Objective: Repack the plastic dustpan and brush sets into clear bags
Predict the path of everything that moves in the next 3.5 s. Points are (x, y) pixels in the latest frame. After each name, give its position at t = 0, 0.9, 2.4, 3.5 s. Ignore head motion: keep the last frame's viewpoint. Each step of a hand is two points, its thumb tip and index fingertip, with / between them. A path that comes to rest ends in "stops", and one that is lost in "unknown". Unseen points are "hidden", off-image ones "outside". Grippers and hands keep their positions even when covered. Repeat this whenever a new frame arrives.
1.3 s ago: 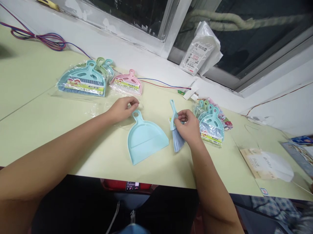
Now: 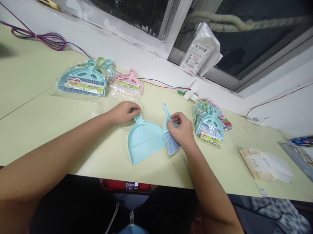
light blue hand brush: (170, 132) (167, 133) (140, 136) (139, 135)
right hand: (170, 123)/(171, 119) (168, 124)/(169, 120) (143, 125)/(143, 121) (141, 125)/(142, 121)

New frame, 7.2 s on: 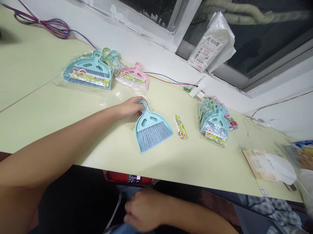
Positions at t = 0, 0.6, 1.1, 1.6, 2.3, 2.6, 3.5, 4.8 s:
light blue plastic dustpan: (152, 129) (153, 124) (154, 114) (155, 115) (157, 116) (157, 116) (157, 116) (157, 119)
light blue hand brush: (151, 128) (153, 123) (154, 114) (155, 114) (156, 115) stops
colorful paper label card: (180, 127) (179, 128) (182, 133) (186, 114) (163, 120) (163, 119) (163, 119) (161, 129)
left hand: (146, 109)/(148, 106) (145, 106)/(146, 102) (142, 100)/(141, 95) (143, 100)/(142, 95) (145, 106)/(144, 101) (145, 106)/(144, 101) (146, 106)/(145, 101) (146, 106)/(147, 104)

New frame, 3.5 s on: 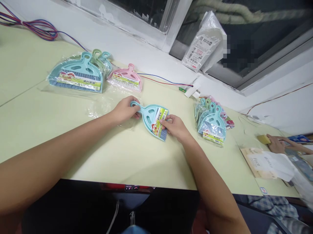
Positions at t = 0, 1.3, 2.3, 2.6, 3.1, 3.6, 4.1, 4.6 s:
light blue plastic dustpan: (153, 120) (153, 122) (159, 133) (160, 133) (157, 130) (157, 132) (156, 133) (153, 133)
light blue hand brush: (152, 118) (151, 121) (159, 130) (159, 130) (156, 128) (156, 130) (156, 131) (152, 131)
colorful paper label card: (159, 122) (158, 133) (165, 141) (166, 141) (163, 138) (163, 140) (161, 140) (155, 140)
clear plastic bag: (127, 122) (127, 122) (127, 122) (129, 116) (124, 114) (123, 113) (133, 109) (136, 110)
left hand: (140, 110)/(140, 105) (141, 110)/(142, 107) (131, 113)/(119, 110) (132, 116)/(124, 113) (129, 114)/(124, 113) (135, 116)/(133, 115) (141, 114)/(142, 115) (144, 117)/(147, 118)
right hand: (159, 120)/(164, 121) (151, 120)/(149, 116) (159, 127)/(156, 122) (160, 126)/(157, 122) (156, 123)/(153, 118) (156, 125)/(152, 120) (155, 124)/(151, 119) (151, 122)/(148, 118)

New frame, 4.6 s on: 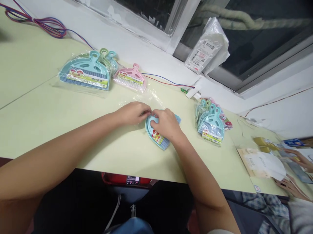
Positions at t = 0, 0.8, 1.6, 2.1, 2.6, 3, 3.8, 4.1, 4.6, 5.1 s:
light blue plastic dustpan: (156, 131) (157, 129) (152, 127) (154, 126) (150, 126) (147, 124) stops
light blue hand brush: (155, 128) (156, 127) (152, 125) (153, 124) (150, 124) (146, 122) stops
colorful paper label card: (158, 136) (161, 136) (155, 134) (157, 134) (154, 134) (150, 132) (151, 132) stops
clear plastic bag: (144, 107) (142, 118) (140, 118) (141, 119) (140, 118) (139, 118) (137, 117) (137, 118) stops
left hand: (149, 115)/(151, 116) (137, 99)/(136, 98) (140, 102)/(139, 97) (140, 100)/(136, 92) (141, 102)/(139, 99) (140, 102)/(139, 101) (133, 100)/(133, 100) (135, 102)/(135, 100) (132, 106)/(136, 102) (134, 106)/(135, 105)
right hand: (155, 120)/(152, 116) (156, 121)/(152, 118) (152, 120)/(151, 109) (153, 119)/(150, 115) (149, 119)/(152, 105) (147, 117)/(149, 104) (147, 118)/(147, 110) stops

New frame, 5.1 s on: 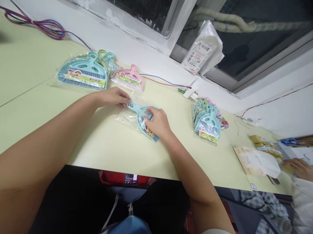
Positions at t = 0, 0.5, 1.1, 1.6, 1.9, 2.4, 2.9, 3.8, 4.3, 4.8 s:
light blue plastic dustpan: (145, 122) (144, 121) (147, 120) (147, 118) (148, 116) (149, 114) (147, 115) (145, 113) (145, 112) (144, 108)
light blue hand brush: (145, 120) (144, 119) (146, 118) (146, 116) (147, 114) (148, 113) (146, 113) (144, 111) (144, 110) (143, 108)
colorful paper label card: (150, 132) (147, 129) (149, 122) (149, 121) (152, 117) (151, 117) (149, 118) (148, 115) (149, 114) (148, 111)
clear plastic bag: (134, 117) (134, 115) (138, 116) (139, 113) (140, 112) (141, 111) (140, 111) (139, 110) (139, 110) (138, 107)
left hand: (131, 105)/(132, 105) (130, 103)/(132, 103) (130, 101)/(131, 100) (129, 98)/(130, 97) (129, 97)/(129, 97) (130, 96)/(129, 95) (129, 96)/(127, 94) (127, 94)/(125, 93) (127, 94)/(126, 93) (125, 91)/(123, 90)
right hand: (145, 117)/(144, 111) (146, 115)/(145, 111) (173, 105)/(169, 109) (166, 104)/(158, 111) (170, 100)/(157, 108) (170, 102)/(160, 107) (171, 102)/(165, 104) (166, 108)/(164, 107) (165, 106)/(165, 107) (163, 109)/(161, 109)

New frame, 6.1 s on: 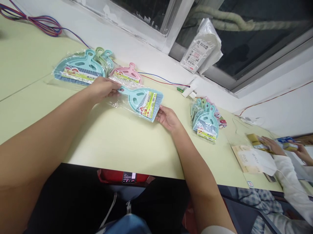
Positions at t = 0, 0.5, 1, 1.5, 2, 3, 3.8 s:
light blue plastic dustpan: (144, 103) (143, 101) (140, 99) (140, 104) (144, 121) (172, 132) (209, 134)
light blue hand brush: (143, 102) (142, 100) (139, 99) (139, 104) (143, 119) (171, 130) (209, 133)
colorful paper label card: (149, 105) (148, 103) (145, 101) (145, 106) (148, 124) (176, 137) (209, 138)
clear plastic bag: (139, 103) (140, 101) (141, 101) (141, 106) (144, 123) (171, 133) (209, 137)
left hand: (125, 89)/(121, 87) (120, 87)/(119, 86) (117, 85)/(116, 85) (120, 87)/(118, 86) (132, 99)/(130, 97) (140, 104)/(138, 104) (139, 105)/(137, 105)
right hand: (158, 105)/(157, 106) (158, 105)/(158, 107) (163, 106)/(165, 108) (159, 116)/(160, 117) (145, 100)/(151, 99) (161, 114)/(167, 116) (208, 119)/(214, 122)

